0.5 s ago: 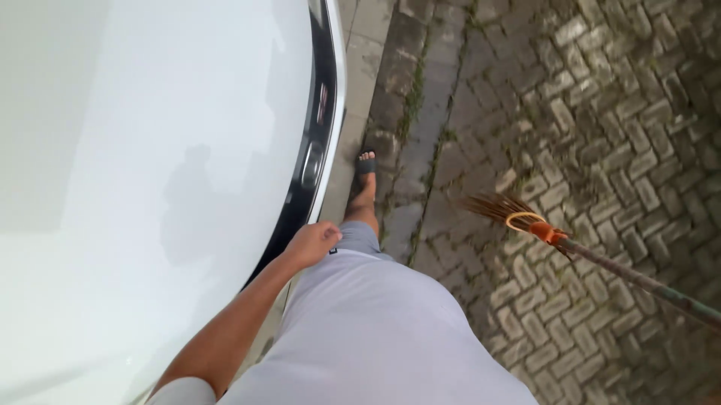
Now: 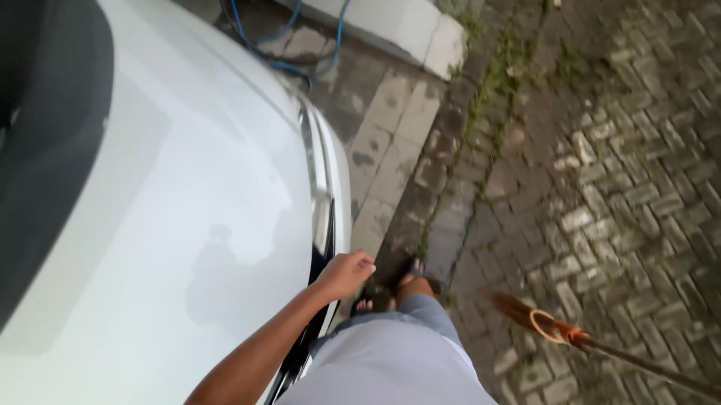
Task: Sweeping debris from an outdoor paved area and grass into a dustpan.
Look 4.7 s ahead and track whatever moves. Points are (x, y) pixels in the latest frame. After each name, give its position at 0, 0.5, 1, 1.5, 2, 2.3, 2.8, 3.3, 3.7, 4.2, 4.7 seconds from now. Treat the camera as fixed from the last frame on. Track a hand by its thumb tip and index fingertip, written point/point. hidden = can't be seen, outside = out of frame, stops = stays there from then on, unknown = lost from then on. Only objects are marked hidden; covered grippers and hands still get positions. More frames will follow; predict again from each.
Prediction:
stick broom with orange collar: hidden (590, 99) outside outside outside outside outside outside outside outside outside
left hand: (371, 269)/(372, 266) (377, 177)/(370, 184) (360, 80)/(355, 87) outside outside outside outside outside outside outside outside

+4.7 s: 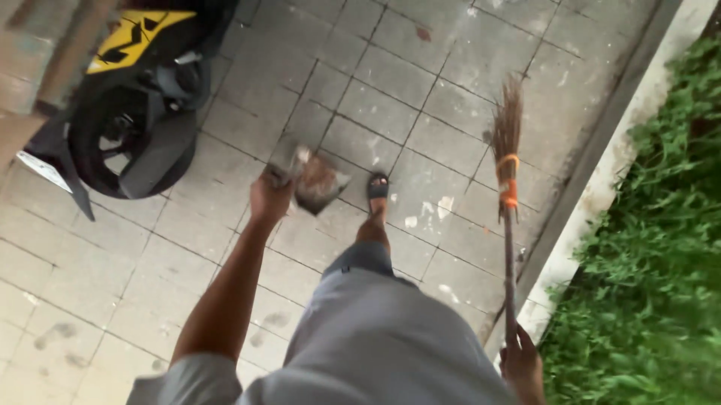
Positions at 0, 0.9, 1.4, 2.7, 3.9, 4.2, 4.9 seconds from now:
stick broom with orange collar: (508, 223) (528, 15) (437, 17) (403, 72) (471, 244) (487, 274) (447, 315)
long-handled rusty metal dustpan: (312, 179) (371, 50) (368, 45) (359, 55) (451, 179) (452, 179) (456, 184)
left hand: (291, 186)/(283, 187) outside outside (371, 25)/(372, 9) (474, 182)/(491, 183) (476, 191)/(492, 191) (488, 194)/(502, 194)
right hand: (511, 333)/(509, 327) (555, 76)/(555, 71) (486, 53)/(481, 56) (412, 121)/(411, 109) (436, 285)/(438, 285) (431, 318)/(440, 321) (373, 331)/(375, 333)

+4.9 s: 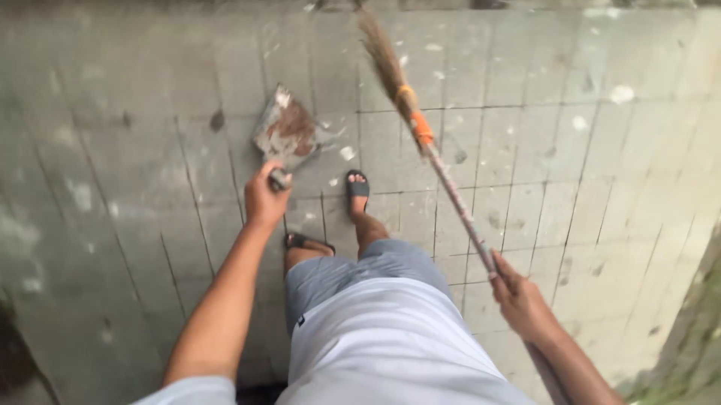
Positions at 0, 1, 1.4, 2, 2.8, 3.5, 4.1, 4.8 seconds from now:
stick broom with orange collar: (439, 171) (525, 213) (639, 238) outside outside outside outside outside
long-handled rusty metal dustpan: (286, 133) (421, 127) (574, 112) outside outside outside outside outside
left hand: (292, 181)/(283, 167) (400, 143)/(401, 123) (551, 128)/(555, 108) outside outside outside outside outside
right hand: (490, 274)/(488, 252) (492, 310)/(496, 293) (593, 318)/(596, 305) outside outside outside outside outside

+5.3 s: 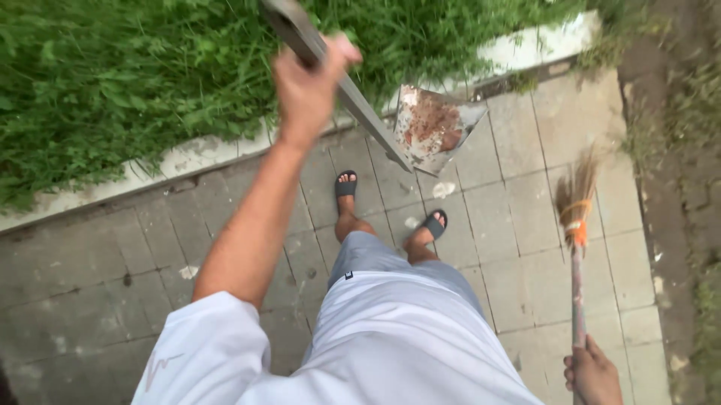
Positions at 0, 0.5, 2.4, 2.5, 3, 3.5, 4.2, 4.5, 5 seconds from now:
stick broom with orange collar: (578, 264) (494, 249) (407, 402) outside (625, 388) outside (707, 394) (662, 350) outside
long-handled rusty metal dustpan: (426, 128) outside outside outside outside outside outside outside outside
left hand: (346, 48)/(350, 52) outside outside outside outside outside outside outside outside
right hand: (580, 350)/(583, 336) (489, 330)/(490, 322) (340, 403)/(348, 397) outside (604, 360)/(594, 358) (710, 380)/(680, 372) outside outside/(713, 325) outside

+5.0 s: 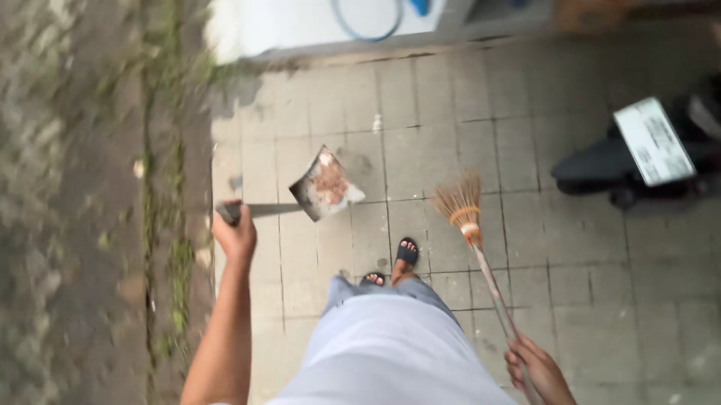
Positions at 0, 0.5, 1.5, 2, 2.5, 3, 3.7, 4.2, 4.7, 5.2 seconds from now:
stick broom with orange collar: (487, 272) (446, 134) outside outside outside outside outside outside outside outside
long-handled rusty metal dustpan: (321, 187) (221, 223) (152, 124) outside outside outside outside outside outside outside
left hand: (243, 210)/(241, 205) (153, 314)/(146, 312) (46, 232)/(37, 235) outside outside outside outside outside outside outside
right hand: (515, 345)/(504, 333) (507, 170)/(492, 160) (343, 4)/(333, 7) outside outside outside outside outside outside outside

